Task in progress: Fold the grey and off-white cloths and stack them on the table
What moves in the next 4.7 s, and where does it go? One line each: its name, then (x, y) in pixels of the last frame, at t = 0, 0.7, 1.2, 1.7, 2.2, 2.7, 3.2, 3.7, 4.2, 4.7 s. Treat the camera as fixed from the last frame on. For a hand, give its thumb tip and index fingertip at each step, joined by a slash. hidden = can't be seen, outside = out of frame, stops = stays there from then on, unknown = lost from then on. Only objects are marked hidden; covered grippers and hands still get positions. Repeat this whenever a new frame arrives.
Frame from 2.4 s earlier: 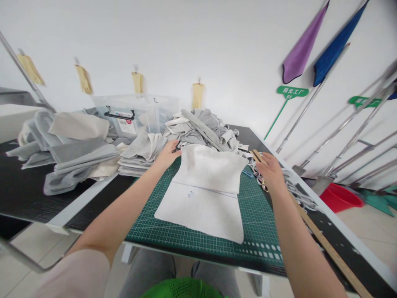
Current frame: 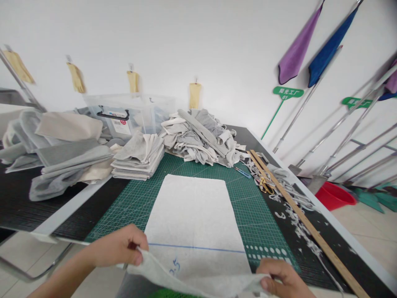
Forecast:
off-white cloth with blue line marking: (195, 236) (197, 210) (197, 205) (192, 226) (195, 215) (196, 212) (195, 210) stops
left hand: (142, 262)/(140, 264) (162, 181)/(163, 184) (168, 178)/(168, 180) (130, 236)/(133, 243) (168, 181)/(167, 183) (171, 181)/(170, 182) (171, 178)/(169, 181) (169, 177)/(168, 179) stops
right hand: (261, 282)/(262, 291) (243, 198)/(242, 201) (234, 190)/(234, 194) (266, 243)/(263, 251) (231, 191)/(231, 194) (226, 188)/(226, 188) (226, 185)/(227, 187) unknown

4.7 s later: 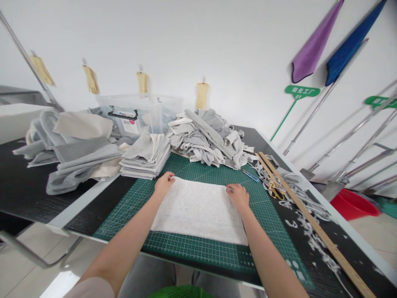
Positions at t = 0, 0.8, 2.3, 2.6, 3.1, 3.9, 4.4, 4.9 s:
off-white cloth with blue line marking: (200, 209) (201, 210) (198, 209) (204, 207) (209, 215) (208, 214) stops
left hand: (173, 179)/(173, 177) (173, 179)/(173, 175) (172, 179)/(173, 176) (175, 185)/(177, 182) (173, 199)/(180, 200) (177, 203)/(180, 202) stops
right hand: (229, 190)/(228, 188) (236, 187)/(237, 185) (218, 243)/(214, 225) (239, 220)/(232, 217) (247, 223)/(240, 216) (239, 224)/(236, 210) (192, 266)/(192, 239) (190, 260)/(186, 249)

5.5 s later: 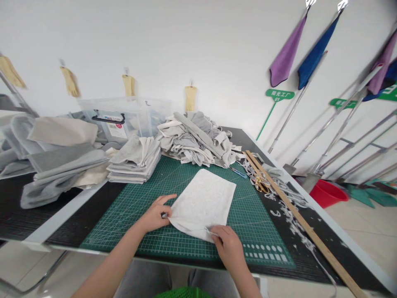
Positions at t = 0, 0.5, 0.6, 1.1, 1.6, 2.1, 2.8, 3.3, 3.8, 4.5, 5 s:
off-white cloth with blue line marking: (203, 204) (197, 219) (196, 228) (194, 227) (194, 219) (194, 214) (195, 211) (194, 210) (194, 210) (184, 219) (181, 215)
left hand: (169, 220)/(169, 220) (169, 260)/(170, 257) (165, 270)/(168, 263) (166, 240)/(168, 241) (168, 210)/(170, 209) (178, 192)/(179, 192) (178, 190)/(179, 188) (177, 189)/(178, 189) (179, 188)/(177, 187) (194, 198)/(198, 187) (177, 236)/(189, 223)
right hand: (215, 236)/(210, 234) (230, 257)/(225, 255) (230, 270)/(225, 272) (230, 249)/(226, 249) (225, 214)/(223, 212) (218, 196)/(217, 195) (217, 197)/(216, 195) (217, 193)/(216, 194) (216, 194)/(215, 192) (202, 225)/(211, 233) (191, 239)/(199, 250)

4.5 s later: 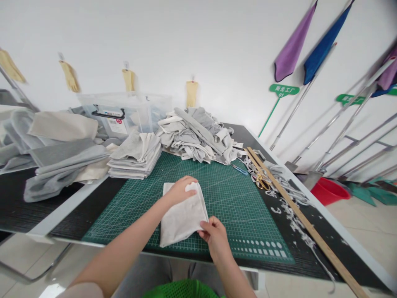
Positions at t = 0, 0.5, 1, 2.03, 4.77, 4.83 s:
off-white cloth with blue line marking: (184, 215) (181, 211) (150, 184) (140, 143) stops
left hand: (194, 194)/(198, 184) (176, 232)/(189, 219) (146, 164)/(148, 167) (134, 155)/(140, 151) (138, 156)/(138, 153) (153, 165)/(154, 161)
right hand: (202, 221)/(211, 228) (191, 235)/(199, 246) (189, 239)/(196, 248) (189, 245)/(196, 253) unknown

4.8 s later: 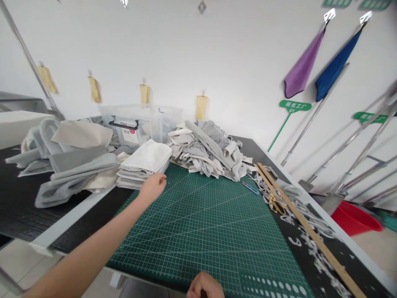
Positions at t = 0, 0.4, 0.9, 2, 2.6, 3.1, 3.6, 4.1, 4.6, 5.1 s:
small grey cloth: hidden hidden hidden (215, 160) (215, 160) (215, 160) (215, 160) (215, 160) (207, 152) (227, 167)
left hand: (162, 178)/(163, 173) (205, 196)/(198, 186) (278, 224)/(278, 218) (201, 181)/(203, 178) (201, 166)/(198, 166) unknown

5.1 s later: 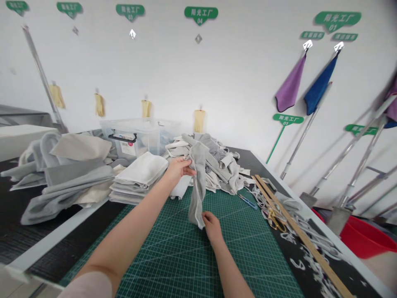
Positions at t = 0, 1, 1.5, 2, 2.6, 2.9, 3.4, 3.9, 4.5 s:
small grey cloth: (198, 184) (206, 237) (212, 219) (210, 200) (198, 247) (199, 245) (198, 242) (197, 238) (224, 237)
left hand: (192, 161)/(191, 163) (210, 175)/(202, 178) (199, 174)/(193, 175) (197, 161)/(190, 168) (185, 227)/(187, 221) (203, 219)/(205, 209) (184, 212)/(184, 204) outside/(231, 283) (226, 229)/(225, 217)
right hand: (202, 217)/(199, 218) (253, 213)/(224, 203) (247, 203)/(248, 197) (251, 177)/(245, 176) (231, 241)/(225, 232) (205, 221)/(206, 211) (220, 226)/(223, 218) (237, 241)/(233, 242) (223, 266)/(235, 246)

